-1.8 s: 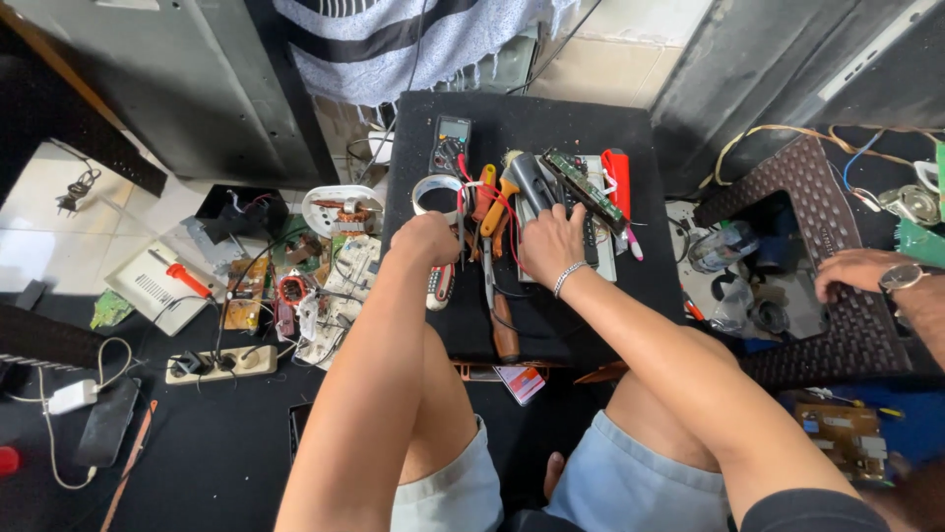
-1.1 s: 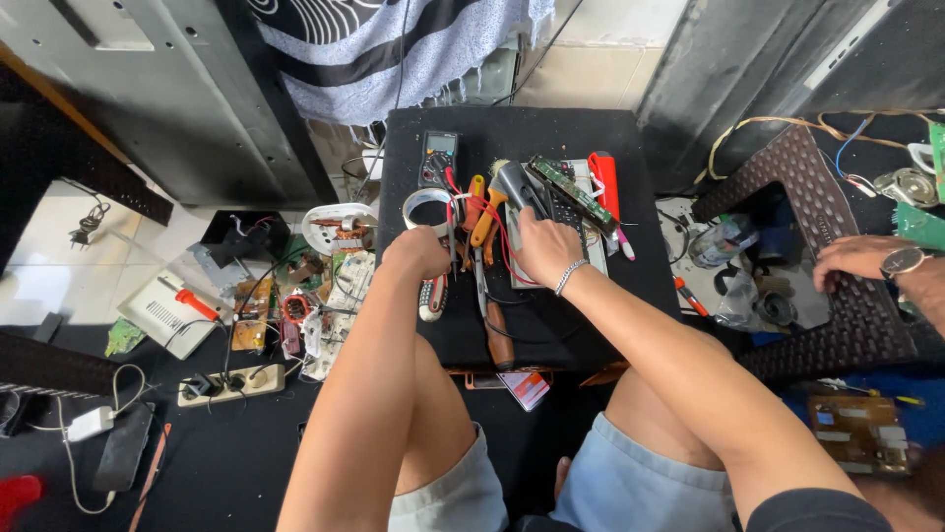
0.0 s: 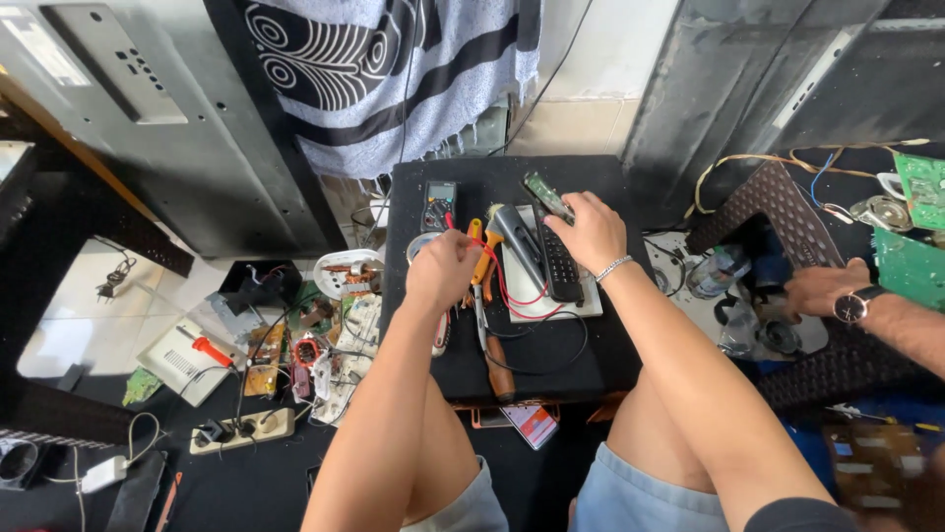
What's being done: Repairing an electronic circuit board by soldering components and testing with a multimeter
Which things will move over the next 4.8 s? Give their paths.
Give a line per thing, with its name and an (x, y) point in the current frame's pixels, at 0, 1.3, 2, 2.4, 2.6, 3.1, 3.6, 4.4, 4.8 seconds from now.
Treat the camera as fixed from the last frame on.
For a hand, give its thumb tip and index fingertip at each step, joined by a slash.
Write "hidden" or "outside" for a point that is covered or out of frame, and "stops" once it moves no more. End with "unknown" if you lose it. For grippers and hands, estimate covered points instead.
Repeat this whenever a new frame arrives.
long narrow green circuit board: (551, 199) (479, 250) (478, 254) (487, 255) (489, 255) (495, 259) (494, 254) hidden hidden
thin silver metal tool: hidden (517, 214) (518, 220) (520, 227) (523, 233) (520, 234) (517, 243) stops
left hand: (478, 250)/(470, 249) (480, 207)/(500, 226) (481, 211)/(496, 231) (487, 216)/(493, 230) (494, 220)/(496, 229) (492, 225)/(497, 239) (487, 223)/(496, 235) (505, 226)/(503, 246) (502, 225)/(499, 241)
right hand: (548, 223)/(561, 206) (533, 224)/(523, 217) (531, 229)/(523, 222) (538, 235)/(528, 243) (537, 237)/(531, 253) (535, 243)/(528, 241) (528, 249)/(525, 262) (534, 250)/(533, 256) (530, 243)/(539, 259)

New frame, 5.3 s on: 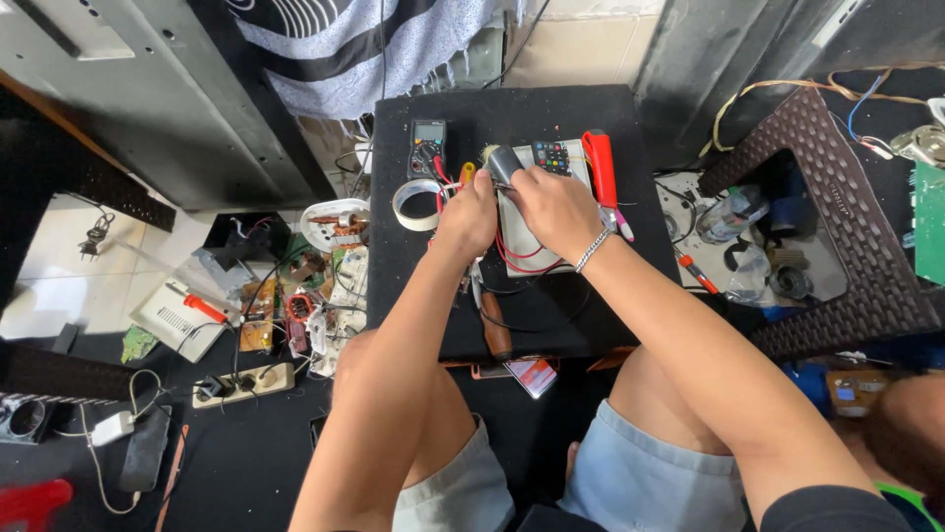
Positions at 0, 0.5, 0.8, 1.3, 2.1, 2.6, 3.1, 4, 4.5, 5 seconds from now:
thin silver metal tool: (506, 188) (511, 189) (507, 191) (511, 190) (510, 189) (511, 179) (527, 176) (510, 180) (520, 174) (510, 179)
left hand: (487, 163)/(488, 187) (496, 166)/(493, 187) (493, 163)/(488, 186) (494, 167)/(492, 189) (491, 166)/(489, 187) (494, 169)/(493, 190) (496, 167)/(496, 188) (492, 163)/(502, 196) (493, 167)/(494, 187) (487, 168)/(500, 204)
right hand: (518, 188)/(521, 197) (522, 190)/(525, 201) (514, 191)/(520, 199) (520, 190)/(518, 194) (511, 190)/(510, 190) (516, 181)/(514, 193) (514, 182)/(515, 192) (508, 182)/(514, 185) (511, 176)/(519, 197) (510, 182)/(512, 180)

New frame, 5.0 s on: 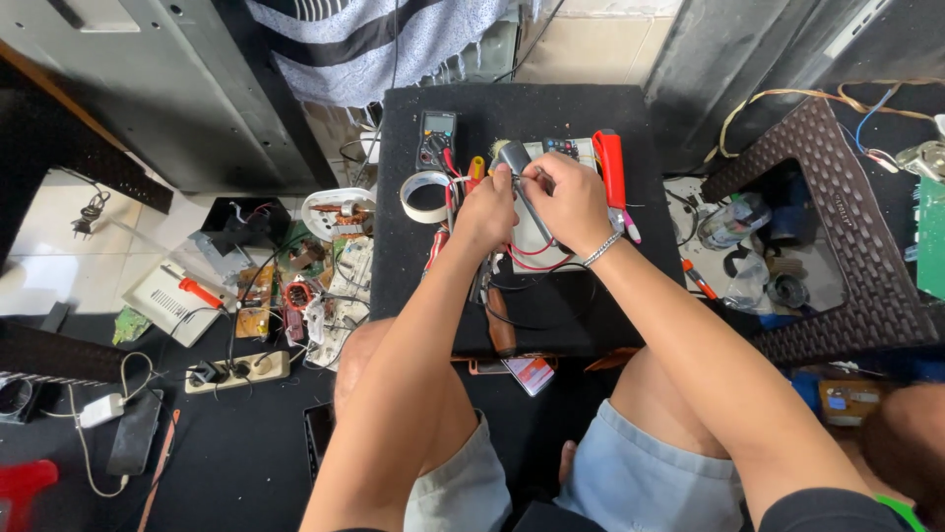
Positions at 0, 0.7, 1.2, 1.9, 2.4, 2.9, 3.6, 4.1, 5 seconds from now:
long narrow green circuit board: (486, 266) (485, 217) (495, 217) (495, 207) (512, 175) (509, 172) (507, 174) (502, 164) (509, 171)
thin silver metal tool: (526, 176) (545, 170) (540, 150) (537, 164) (535, 183) (532, 179) (531, 179) (526, 182) (536, 191)
left hand: (503, 163)/(513, 201) (455, 149)/(492, 167) (491, 149)/(501, 165) (509, 163)/(508, 163) (517, 184)/(509, 166) (514, 182)/(503, 168) (513, 180)/(504, 164) (507, 179)/(497, 165) (513, 185)/(503, 170)
right hand: (526, 179)/(528, 178) (550, 175)/(539, 165) (555, 165)/(544, 152) (549, 170)/(540, 166) (548, 191)/(547, 210) (546, 188)/(548, 191) (549, 186)/(545, 183) (537, 192)/(527, 203) (545, 193)/(541, 208)

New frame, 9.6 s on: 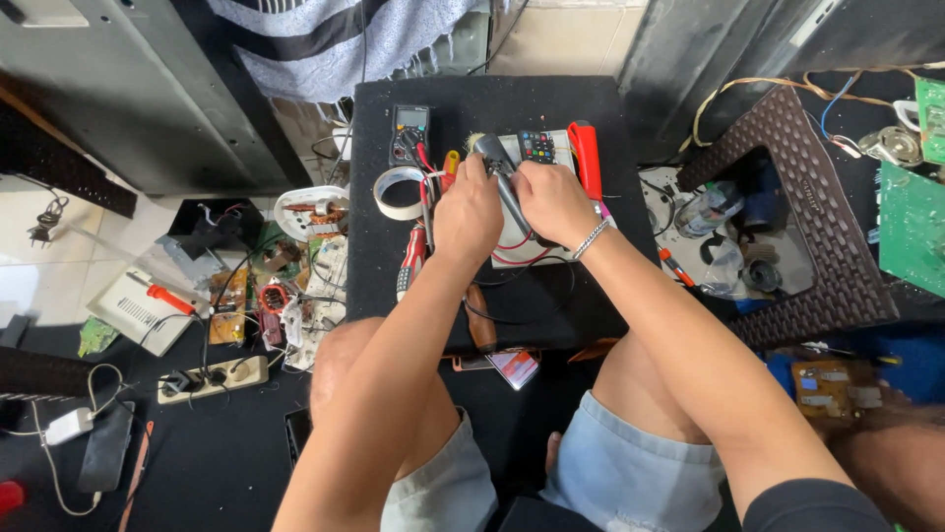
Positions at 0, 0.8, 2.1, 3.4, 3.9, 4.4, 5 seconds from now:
long narrow green circuit board: (490, 167) (490, 166) (488, 169) (441, 172) (467, 121) (425, 104) (455, 100)
thin silver metal tool: (509, 174) (523, 167) (525, 163) (477, 203) (516, 159) (483, 150) (487, 178)
left hand: (494, 182)/(481, 165) (495, 181)/(482, 162) (489, 188)/(483, 160) (412, 129)/(438, 130) (485, 153)/(481, 148) (438, 135)/(443, 141) (430, 129)/(460, 150)
right hand: (518, 178)/(525, 192) (513, 174)/(519, 187) (508, 175)/(511, 172) (487, 204)/(489, 210) (496, 175)/(502, 183) (513, 163)/(501, 150) (504, 183)/(498, 185)

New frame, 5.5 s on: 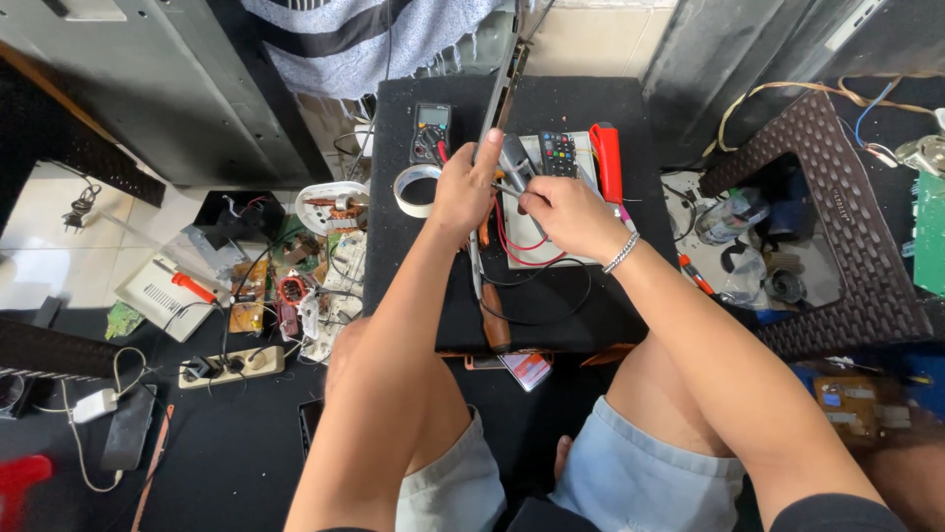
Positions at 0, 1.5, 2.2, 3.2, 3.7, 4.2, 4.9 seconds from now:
long narrow green circuit board: (501, 106) (527, 125) (506, 111) (496, 106) (500, 107) (515, 109) (506, 107)
left hand: (496, 138)/(485, 158) (520, 145)/(504, 168) (501, 128)/(514, 173) (490, 125)/(507, 170) (496, 129)/(508, 172) (508, 136)/(512, 173) (499, 135)/(504, 167)

